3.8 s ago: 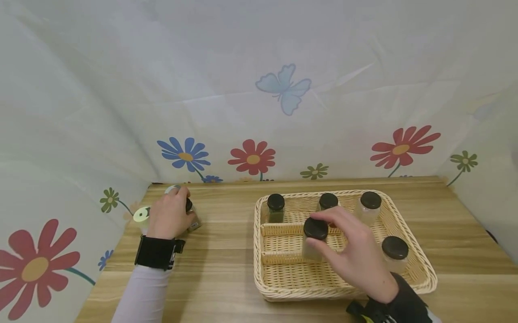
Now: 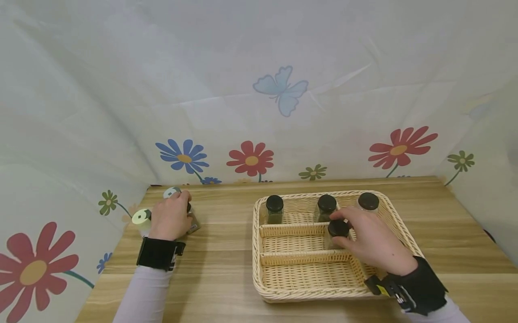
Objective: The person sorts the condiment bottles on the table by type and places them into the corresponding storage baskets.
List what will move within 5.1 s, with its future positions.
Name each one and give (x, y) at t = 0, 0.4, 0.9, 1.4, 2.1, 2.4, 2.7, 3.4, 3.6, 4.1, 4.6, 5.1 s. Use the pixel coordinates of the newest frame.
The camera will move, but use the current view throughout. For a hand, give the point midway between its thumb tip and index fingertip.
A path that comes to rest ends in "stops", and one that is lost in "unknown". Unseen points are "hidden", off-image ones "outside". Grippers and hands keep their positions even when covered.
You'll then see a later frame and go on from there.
black-lidded glass spice jar: (192, 217) (192, 218) (192, 217) (193, 216) (208, 210) (217, 209) (227, 212) (254, 230) (264, 239) (279, 255) (286, 262) (289, 264)
left hand: (195, 207) (195, 207) (196, 208) (199, 205) (215, 200) (223, 201) (233, 203) (262, 220) (272, 228) (287, 243) (295, 251) (297, 253)
right hand: (332, 227) (332, 227) (333, 227) (334, 226) (336, 225) (335, 225) (335, 225) (335, 225) (334, 224) (316, 234) (298, 251) (289, 257)

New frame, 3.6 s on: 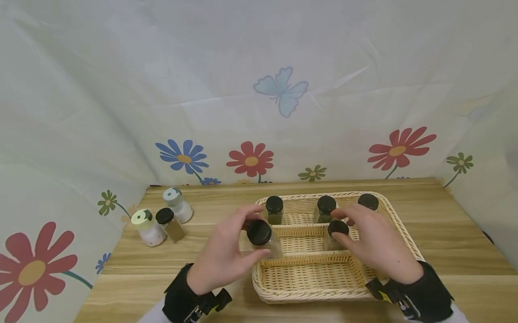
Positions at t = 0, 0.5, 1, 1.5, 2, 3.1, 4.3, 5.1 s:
black-lidded glass spice jar: (264, 240) (279, 255) (286, 263) (288, 264) (292, 268) (293, 270) (296, 269) (303, 259)
left hand: (271, 229) (287, 243) (295, 251) (296, 254) (299, 255) (299, 258) (259, 229) (201, 204)
right hand: (334, 224) (316, 235) (297, 251) (289, 258) (288, 260) (288, 264) (292, 259) (299, 248)

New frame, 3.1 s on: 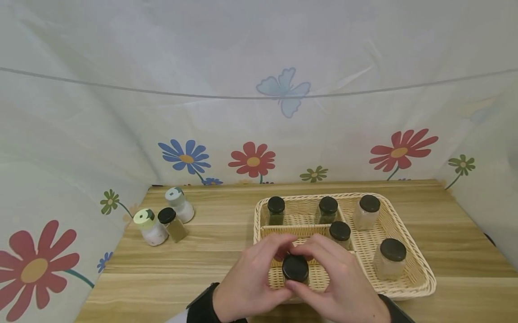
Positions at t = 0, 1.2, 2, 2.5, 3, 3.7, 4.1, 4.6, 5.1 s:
black-lidded glass spice jar: (295, 270) (298, 269) (305, 259) (308, 250) (309, 236) (309, 231) (309, 233) stops
left hand: (301, 258) (261, 229) (203, 204) (185, 209) (180, 213) (179, 217) stops
right hand: (290, 264) (294, 259) (302, 248) (307, 239) (309, 225) (310, 218) (309, 221) (308, 222) (307, 226)

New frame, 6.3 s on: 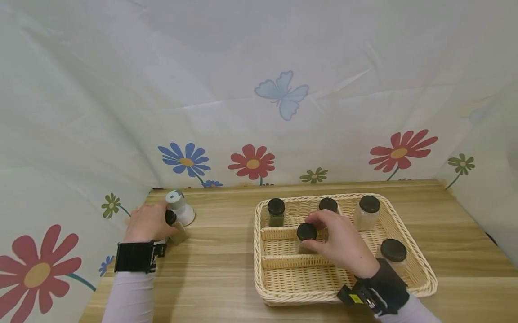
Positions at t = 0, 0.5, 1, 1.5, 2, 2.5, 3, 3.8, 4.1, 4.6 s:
black-lidded jar of brown spice: (175, 225) (175, 226) (175, 226) (175, 225) (175, 226) (175, 223) (188, 213) (240, 225) (265, 242) (282, 256)
left hand: (180, 221) (181, 220) (181, 220) (181, 222) (182, 221) (181, 216) (194, 208) (248, 219) (270, 231) (284, 244)
right hand: (306, 232) (306, 232) (307, 232) (306, 232) (307, 232) (307, 232) (309, 231) (305, 233) (298, 243) (286, 248)

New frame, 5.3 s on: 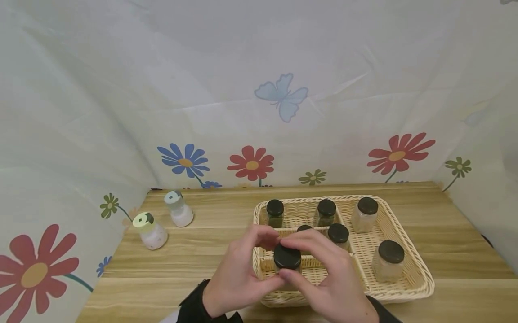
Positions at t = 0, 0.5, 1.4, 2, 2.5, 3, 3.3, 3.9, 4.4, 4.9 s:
black-lidded jar of brown spice: (287, 263) (289, 263) (291, 261) (293, 258) (300, 249) (299, 240) (291, 231) (283, 231) (278, 236) (276, 239)
left hand: (288, 252) (291, 251) (248, 208) (216, 194) (194, 190) (188, 192) stops
right hand: (283, 254) (284, 254) (287, 251) (290, 248) (297, 239) (298, 230) (292, 221) (286, 224) (282, 230) (280, 234)

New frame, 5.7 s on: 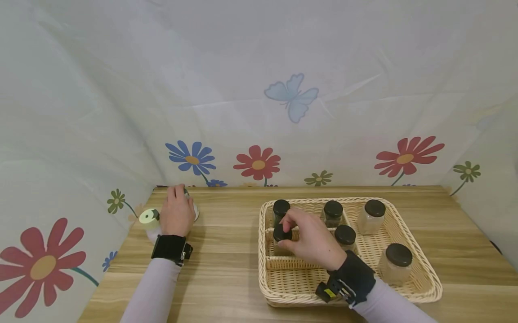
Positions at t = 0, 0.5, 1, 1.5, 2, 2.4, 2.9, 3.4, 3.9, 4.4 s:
white shaker with light blue cap: (188, 204) (188, 203) (186, 200) (186, 200) (188, 201) (188, 200) (189, 201) (193, 197) (204, 192) (209, 191)
left hand: (193, 190) (192, 191) (189, 192) (190, 193) (193, 197) (194, 199) (194, 199) (199, 195) (211, 191) (217, 189)

